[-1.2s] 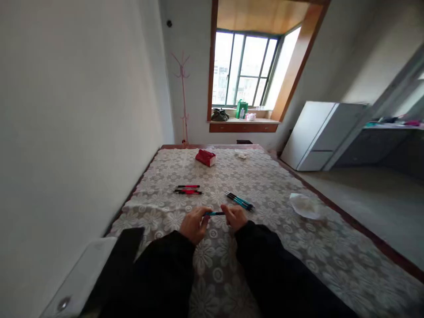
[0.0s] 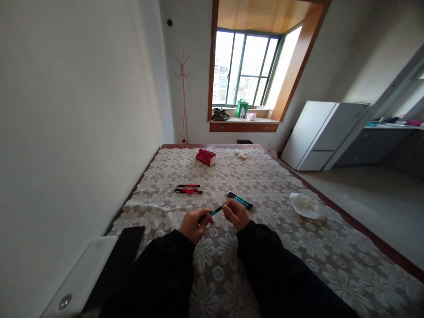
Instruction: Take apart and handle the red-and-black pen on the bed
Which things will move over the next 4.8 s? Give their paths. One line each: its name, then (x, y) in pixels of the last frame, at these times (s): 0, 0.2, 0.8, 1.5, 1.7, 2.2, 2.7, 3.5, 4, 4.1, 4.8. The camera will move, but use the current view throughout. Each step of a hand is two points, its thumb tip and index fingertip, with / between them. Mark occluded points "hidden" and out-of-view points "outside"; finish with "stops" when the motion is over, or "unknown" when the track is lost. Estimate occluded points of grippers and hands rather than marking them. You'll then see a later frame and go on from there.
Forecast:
blue-and-black pen: (215, 212) (216, 213) (217, 213) (222, 212) (223, 211) (238, 201) (237, 202) (237, 204) stops
red pen barrel: (191, 192) (191, 192) (191, 192) (191, 192) (191, 192) (191, 192) (191, 192) (191, 192) (192, 196) (191, 199) (204, 203)
left hand: (212, 217)/(216, 214) (211, 218)/(217, 220) (214, 220)/(216, 221) (219, 231)/(220, 220) (218, 228)/(219, 215) (215, 223)/(218, 223) (211, 217)/(214, 217) (193, 204)/(189, 191) (189, 204)/(187, 192) (187, 204)/(187, 192) (196, 204)/(200, 202)
right hand: (223, 207)/(222, 210) (222, 209)/(217, 207) (223, 206)/(218, 210) (227, 200)/(222, 206) (223, 204)/(217, 207) (237, 203)/(239, 203) (236, 203)/(238, 201) (232, 202)/(233, 199) (237, 204)/(237, 198) (237, 203)/(237, 196) (232, 200)/(233, 191)

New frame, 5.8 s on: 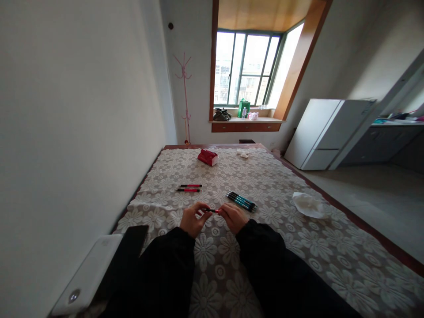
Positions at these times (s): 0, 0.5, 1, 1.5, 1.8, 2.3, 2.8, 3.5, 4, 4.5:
left hand: (211, 213)/(210, 209) (208, 211)/(206, 221) (211, 215)/(209, 213) (209, 211)/(207, 220) (205, 209)/(202, 222) (205, 212)/(209, 209) (201, 210)/(201, 205) (205, 214)/(205, 210) (204, 212)/(204, 209) (200, 214)/(205, 214)

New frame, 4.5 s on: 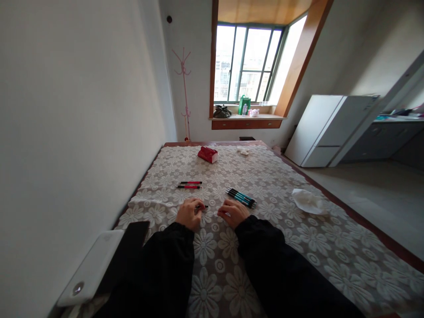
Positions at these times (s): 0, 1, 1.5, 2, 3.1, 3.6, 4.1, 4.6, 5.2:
right hand: (218, 213)/(219, 213) (228, 208)/(225, 206) (223, 211)/(221, 212) (231, 206)/(226, 203) (225, 210)/(223, 210) (228, 210)/(225, 210) (227, 210)/(226, 210) (227, 209)/(225, 210) (224, 211)/(222, 211)

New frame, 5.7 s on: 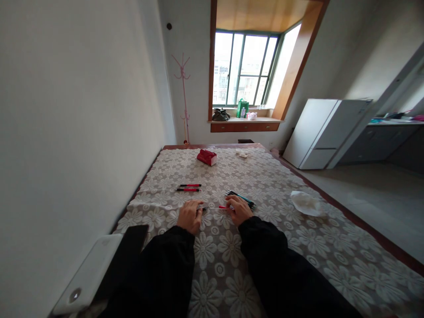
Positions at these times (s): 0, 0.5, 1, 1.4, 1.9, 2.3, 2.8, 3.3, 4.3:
black pen grip section: (203, 208) (201, 208) (204, 208) (202, 209) (202, 208) (202, 208) (207, 211) (210, 215) (200, 214)
left hand: (201, 210)/(205, 204) (199, 210)/(202, 208) (201, 211)/(204, 208) (200, 211)/(203, 208) (200, 211)/(203, 208) (199, 211)/(202, 208) (204, 214)/(208, 211) (209, 218)/(216, 214) (202, 214)/(206, 210)
right hand: (229, 209)/(227, 208) (232, 208)/(229, 207) (230, 208)/(227, 208) (231, 208)/(228, 208) (231, 208)/(228, 207) (231, 208)/(228, 207) (224, 210)/(223, 210) (220, 213)/(220, 215) (226, 210)/(225, 209)

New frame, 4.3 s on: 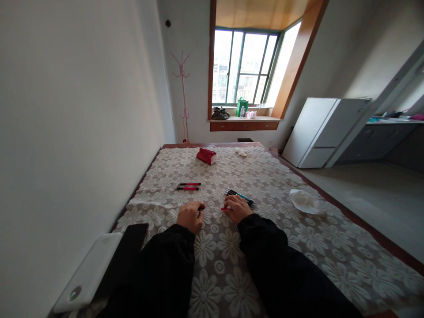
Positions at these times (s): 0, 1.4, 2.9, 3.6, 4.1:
red pen barrel: (225, 208) (224, 213) (234, 198) (226, 203) (223, 209)
thin pen refill: hidden hidden hidden (217, 200) (214, 208)
right hand: (226, 209)/(225, 208) (218, 218)/(224, 211) (240, 190)/(235, 200) (225, 204)/(220, 203) (223, 210)/(220, 209)

